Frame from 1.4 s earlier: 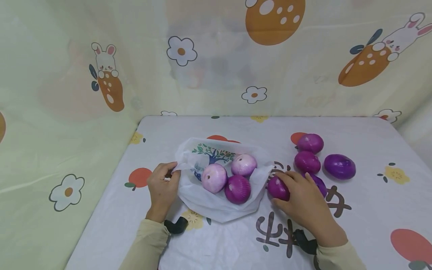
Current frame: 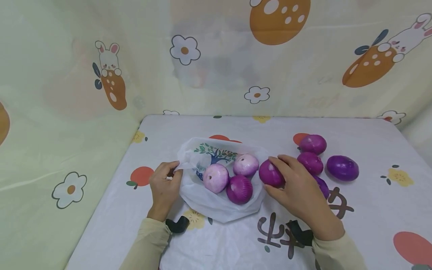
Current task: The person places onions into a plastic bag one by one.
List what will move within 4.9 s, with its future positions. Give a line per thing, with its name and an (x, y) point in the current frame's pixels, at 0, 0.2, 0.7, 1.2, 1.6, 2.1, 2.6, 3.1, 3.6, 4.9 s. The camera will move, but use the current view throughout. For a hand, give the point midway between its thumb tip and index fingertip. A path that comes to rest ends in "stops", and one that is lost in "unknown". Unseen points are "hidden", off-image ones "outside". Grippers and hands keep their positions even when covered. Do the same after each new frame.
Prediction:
small magenta onion: (271, 173) (268, 171) (257, 165) (248, 161) (241, 159) (235, 159) (230, 159) (225, 163) stops
round dark purple onion: (321, 187) (321, 187) (321, 187) (321, 187) (321, 187) (321, 187) (321, 187) (321, 187) (321, 187) (311, 185)
right hand: (273, 172) (269, 170) (259, 164) (251, 161) (244, 158) (237, 157) (233, 157) (228, 161) (229, 163) (310, 183)

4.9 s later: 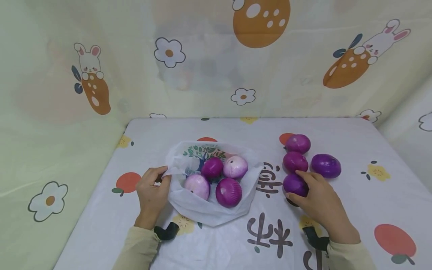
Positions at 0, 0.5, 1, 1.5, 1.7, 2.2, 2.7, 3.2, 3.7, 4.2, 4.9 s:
round dark purple onion: (296, 185) (295, 185) (295, 181) (290, 175) (286, 173) (272, 165) (253, 162) (241, 162) (227, 161) (213, 159) (201, 158)
right hand: (296, 182) (296, 181) (295, 178) (290, 172) (286, 170) (272, 163) (255, 160) (243, 161) (230, 160) (216, 159) (205, 157)

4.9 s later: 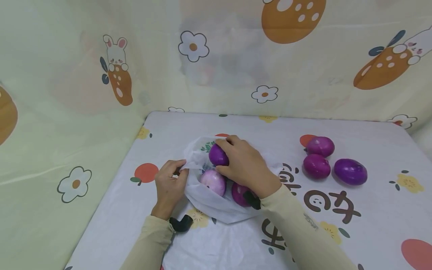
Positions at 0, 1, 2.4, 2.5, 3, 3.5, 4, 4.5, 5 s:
round dark purple onion: (219, 154) (210, 156) stops
ribbed magenta onion: (317, 167) (317, 167) (317, 167) (317, 167) (316, 163) (315, 165) (313, 165) (313, 162) (311, 159)
right hand: (223, 154) (214, 156) (252, 155) (266, 153) (313, 156) (315, 162) (313, 162) (311, 159) (309, 156)

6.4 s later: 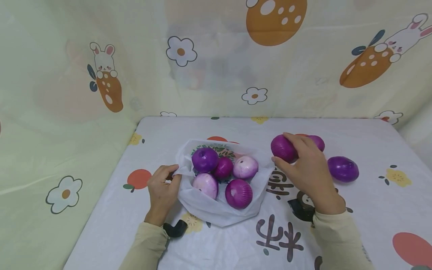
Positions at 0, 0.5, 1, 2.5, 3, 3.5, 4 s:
ribbed magenta onion: (284, 149) (274, 149) (265, 151) (242, 161) (239, 164) (236, 166) (232, 168)
right hand: (284, 147) (274, 147) (266, 149) (244, 160) (240, 163) (238, 165) (237, 165)

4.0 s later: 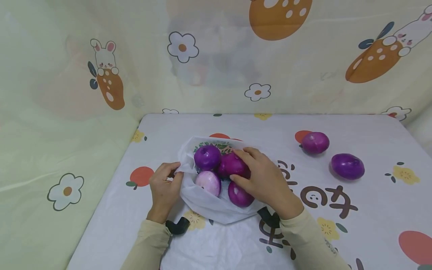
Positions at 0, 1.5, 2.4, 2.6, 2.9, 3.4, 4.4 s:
wide dark purple onion: (348, 166) (348, 166) (343, 162) (343, 159) (343, 154) (332, 148) (311, 146)
right hand: (240, 163) (338, 151) (342, 156) (342, 153) (341, 148) (330, 141) (307, 142)

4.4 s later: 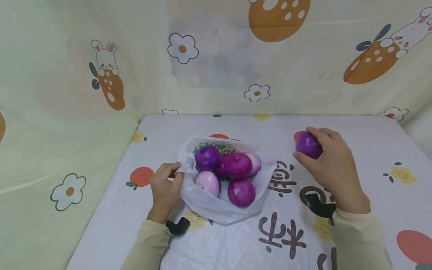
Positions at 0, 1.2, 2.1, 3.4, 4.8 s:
wide dark purple onion: (309, 146) (269, 152) (237, 164) (213, 169) (211, 171)
right hand: (306, 142) (267, 150) (235, 164) (213, 170) (289, 135)

